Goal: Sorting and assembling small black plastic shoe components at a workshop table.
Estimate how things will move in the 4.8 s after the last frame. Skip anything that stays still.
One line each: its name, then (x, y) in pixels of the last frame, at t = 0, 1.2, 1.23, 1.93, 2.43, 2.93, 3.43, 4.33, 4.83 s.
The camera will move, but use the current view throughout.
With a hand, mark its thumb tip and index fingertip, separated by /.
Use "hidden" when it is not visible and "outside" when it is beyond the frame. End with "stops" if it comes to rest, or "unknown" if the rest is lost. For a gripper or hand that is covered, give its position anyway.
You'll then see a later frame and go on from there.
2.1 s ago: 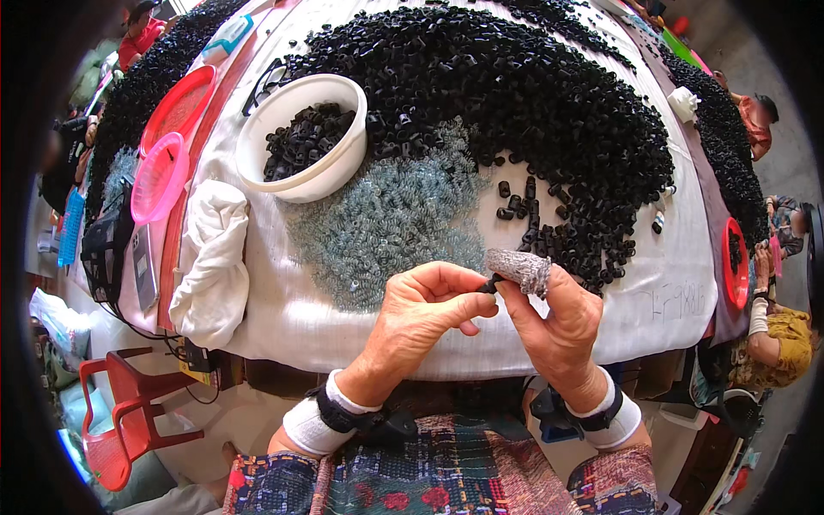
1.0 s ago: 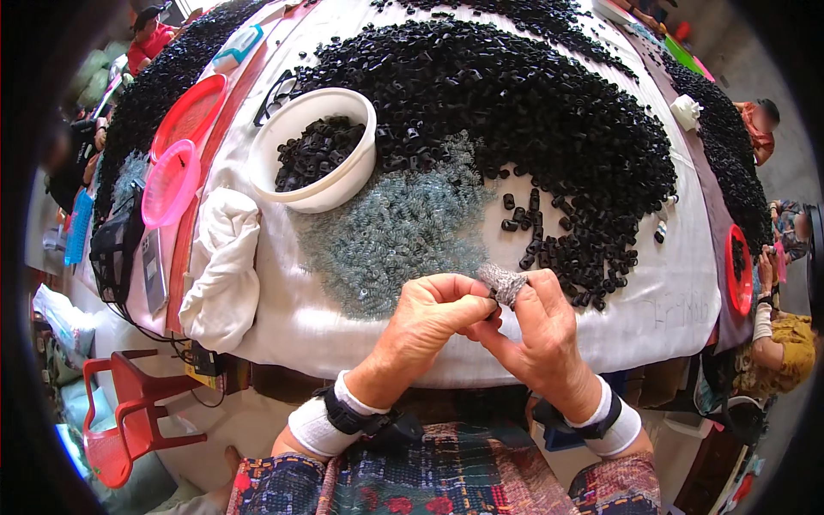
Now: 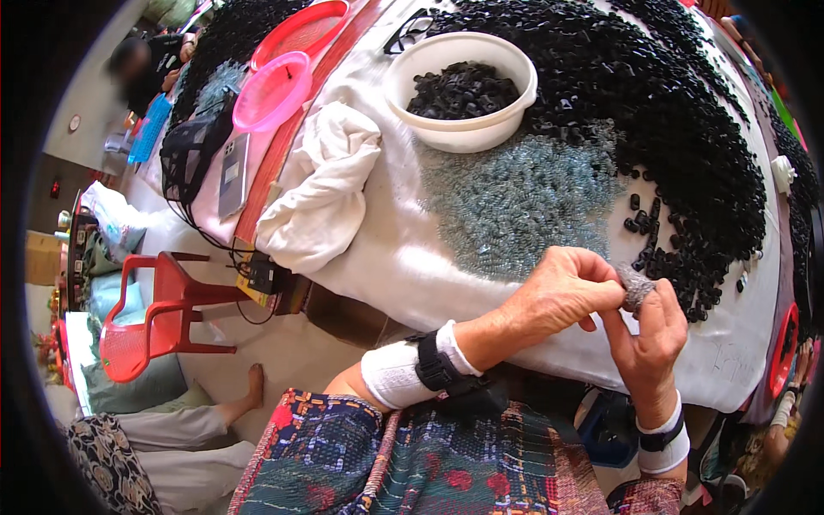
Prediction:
small black plastic barrel: hidden hidden hidden hidden (599, 246) (569, 256) (556, 243) (588, 276) (597, 295)
left hand: (623, 289)/(617, 293) (443, 83)/(482, 84) (435, 80)/(477, 78) (557, 233)/(566, 232) (591, 235)/(597, 235) (562, 254)/(571, 247) (547, 244)/(557, 238) (578, 278)/(583, 269) (593, 305)/(596, 286)
right hand: (610, 300)/(630, 292) (658, 270)/(670, 255) (663, 265)/(675, 249) (633, 246)/(632, 214) (663, 236)/(670, 201) (674, 254)/(676, 231) (646, 241)/(649, 231) (627, 287)/(634, 265) (615, 307)/(622, 285)

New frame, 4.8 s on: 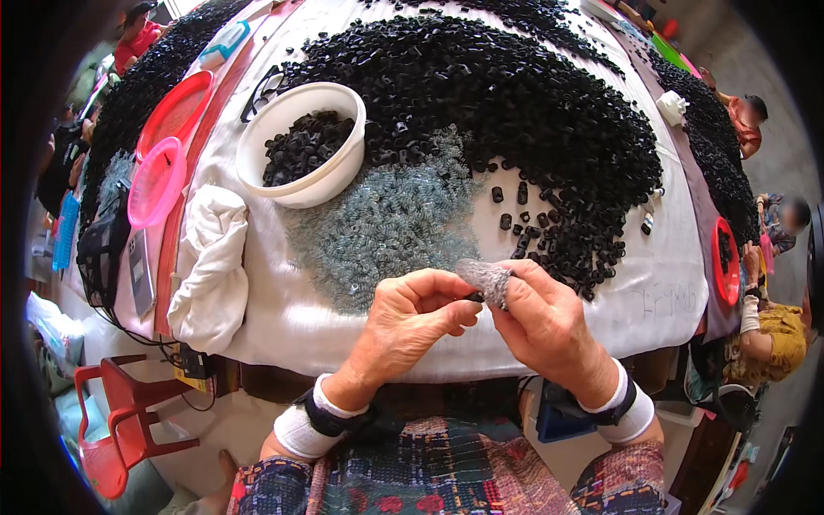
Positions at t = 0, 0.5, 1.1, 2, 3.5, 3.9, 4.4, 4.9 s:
small black plastic barrel: (475, 297) (479, 289) (461, 275) (472, 278) (473, 278) (479, 299) stops
small black plastic plunger: hidden hidden hidden (505, 254) (475, 268) hidden hidden hidden
left hand: (472, 308)/(473, 288) (475, 300)/(476, 282) (453, 283)/(462, 270) (468, 287)/(470, 273) (465, 279)/(471, 272) (468, 287)/(474, 288) (476, 283)/(479, 286) (478, 284)/(481, 287)
right hand: (495, 303)/(490, 283) (501, 296)/(496, 274) (541, 233)/(537, 211) (513, 256)/(523, 220) (468, 301)/(482, 253) (464, 306)/(479, 270) (477, 300)/(488, 269) (475, 300)/(488, 275)

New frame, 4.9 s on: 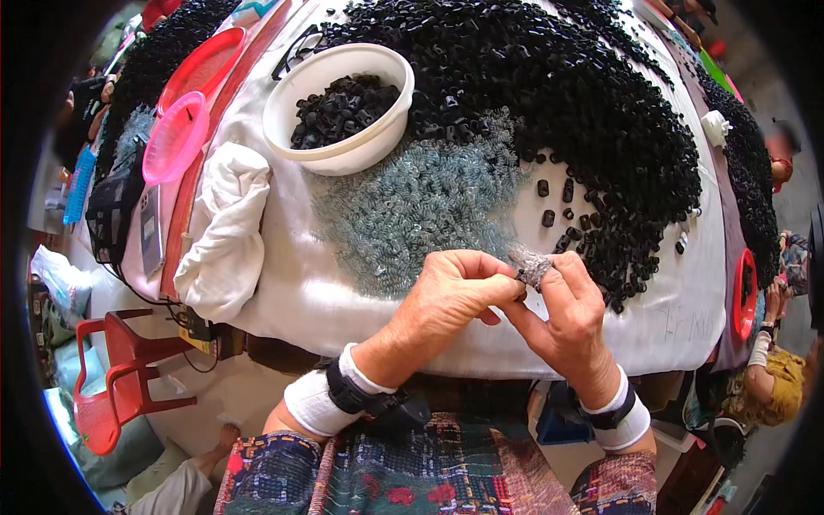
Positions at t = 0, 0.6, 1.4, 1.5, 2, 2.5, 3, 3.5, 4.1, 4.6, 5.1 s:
small black plastic barrel: (520, 294) (529, 290) (325, 89) (322, 90) hidden hidden hidden hidden hidden hidden hidden
small black plastic barrel: hidden hidden hidden hidden hidden (466, 250) (504, 271) (500, 271) (509, 276) (500, 273) (500, 277)
small metal spring: hidden hidden hidden hidden hidden hidden (521, 266) (518, 270) (514, 274) (503, 272) (503, 276)
left hand: (516, 281)/(518, 284) (513, 285)/(520, 288) (303, 96)/(336, 93) (302, 95)/(335, 92) (501, 254)/(505, 248) (463, 257)/(475, 241) (503, 285)/(505, 264) (503, 282)/(501, 262) (508, 289)/(510, 268) (499, 288)/(501, 270) (498, 290)/(500, 272)
right hand: (510, 297)/(528, 273) (521, 300)/(544, 278) (550, 231)/(552, 196) (549, 230)/(551, 195) (493, 279)/(514, 242) (511, 293)/(508, 269) (538, 275)/(546, 243) (530, 283)/(528, 257) (528, 278)/(533, 248) (595, 253)/(601, 219) (564, 272)/(566, 234)

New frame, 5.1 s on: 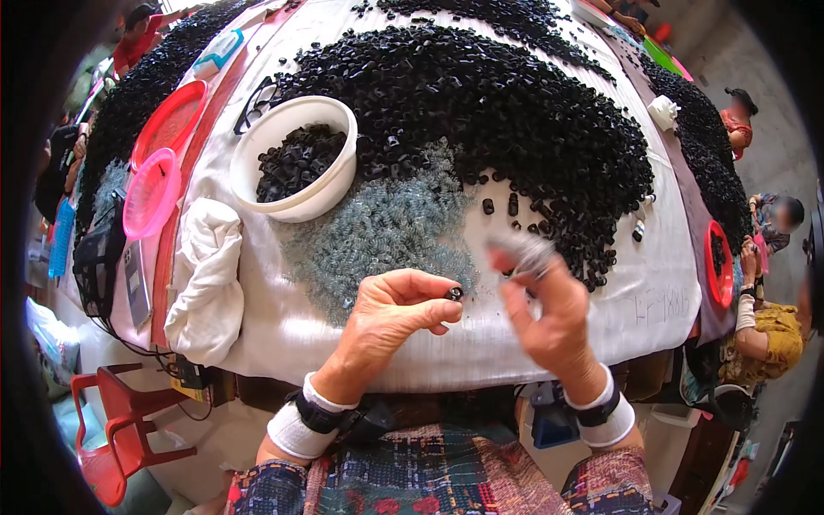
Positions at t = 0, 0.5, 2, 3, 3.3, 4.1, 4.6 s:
small black plastic barrel: (453, 294) (449, 294) (446, 292) (481, 299) (476, 292) (468, 278) (464, 281)
small black plastic plunger: hidden hidden hidden (496, 288) (483, 283) (470, 272) (466, 269)
left hand: (453, 305)/(454, 289) (449, 305)/(449, 290) (445, 302)/(444, 289) (481, 315)/(476, 291) (479, 306)/(476, 285) (469, 282)/(473, 277) (451, 278)/(459, 270)
right hand: (512, 279)/(506, 244) (538, 249)/(529, 232) (526, 225)/(523, 201) (503, 293)/(524, 248) (498, 284)/(517, 249) (484, 272)/(481, 246) (451, 311)/(470, 250)

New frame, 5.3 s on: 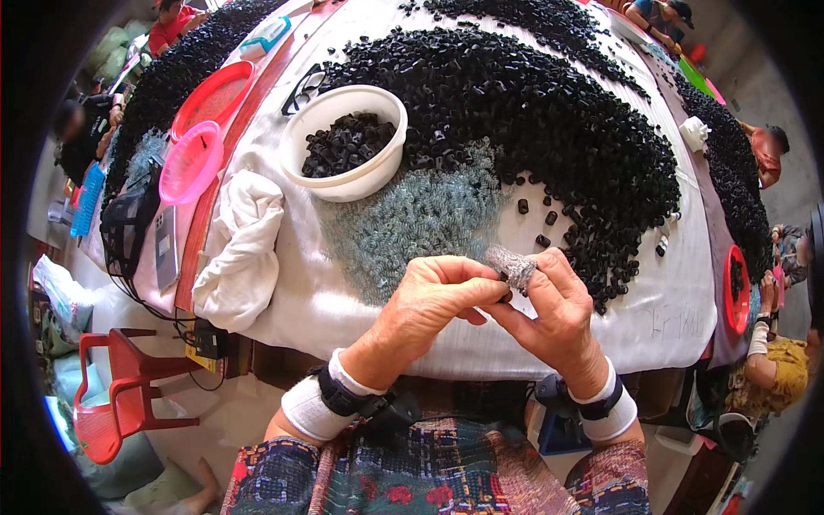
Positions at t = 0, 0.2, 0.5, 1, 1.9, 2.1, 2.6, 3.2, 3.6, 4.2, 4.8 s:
small black plastic barrel: hidden hidden hidden hidden hidden hidden hidden hidden hidden (527, 262) (460, 268)
left hand: (496, 282)/(499, 282) (499, 286)/(504, 286) (489, 268)/(503, 275) (457, 228)/(472, 238) (300, 149)/(310, 145) (363, 187)/(375, 184) (391, 209)/(400, 208) (430, 223)/(436, 225) (444, 239)/(450, 242) (479, 273)/(480, 263) (453, 248)/(467, 255)
right hand: (494, 298)/(509, 272) (495, 300)/(510, 279) (504, 290)/(528, 272) (532, 281)/(557, 229) (546, 276)/(542, 258) (542, 284)/(533, 272) (562, 255)/(559, 233) (553, 219)/(545, 203) (564, 228)/(556, 208) (529, 271)/(532, 223) (558, 246)/(558, 218)

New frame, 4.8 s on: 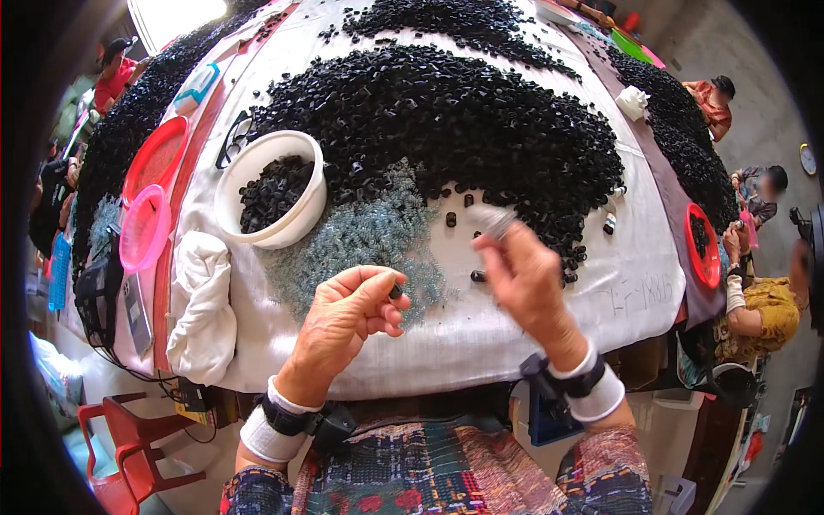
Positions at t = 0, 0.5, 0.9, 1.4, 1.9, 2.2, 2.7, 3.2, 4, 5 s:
small black plastic barrel: (395, 292) (397, 286) (410, 284) (425, 295) (428, 300) (433, 298) (430, 297) (433, 301) (424, 295) (419, 299)
left hand: (384, 275)/(401, 278) (391, 283)/(406, 277) (407, 289)/(415, 281) (424, 304)/(423, 293) (431, 308)/(427, 292) (430, 310)/(431, 295) (429, 307)/(428, 292) (432, 311)/(431, 295) (424, 306)/(426, 293) (419, 308)/(420, 295)
right hand: (492, 251)/(486, 224) (501, 254)/(497, 228) (503, 251)/(491, 225) (475, 273)/(462, 234) (448, 300)/(441, 282) (455, 292)/(445, 262) (445, 292)/(438, 273) (448, 303)/(442, 281) (513, 232)/(506, 218) (488, 248)/(474, 231)

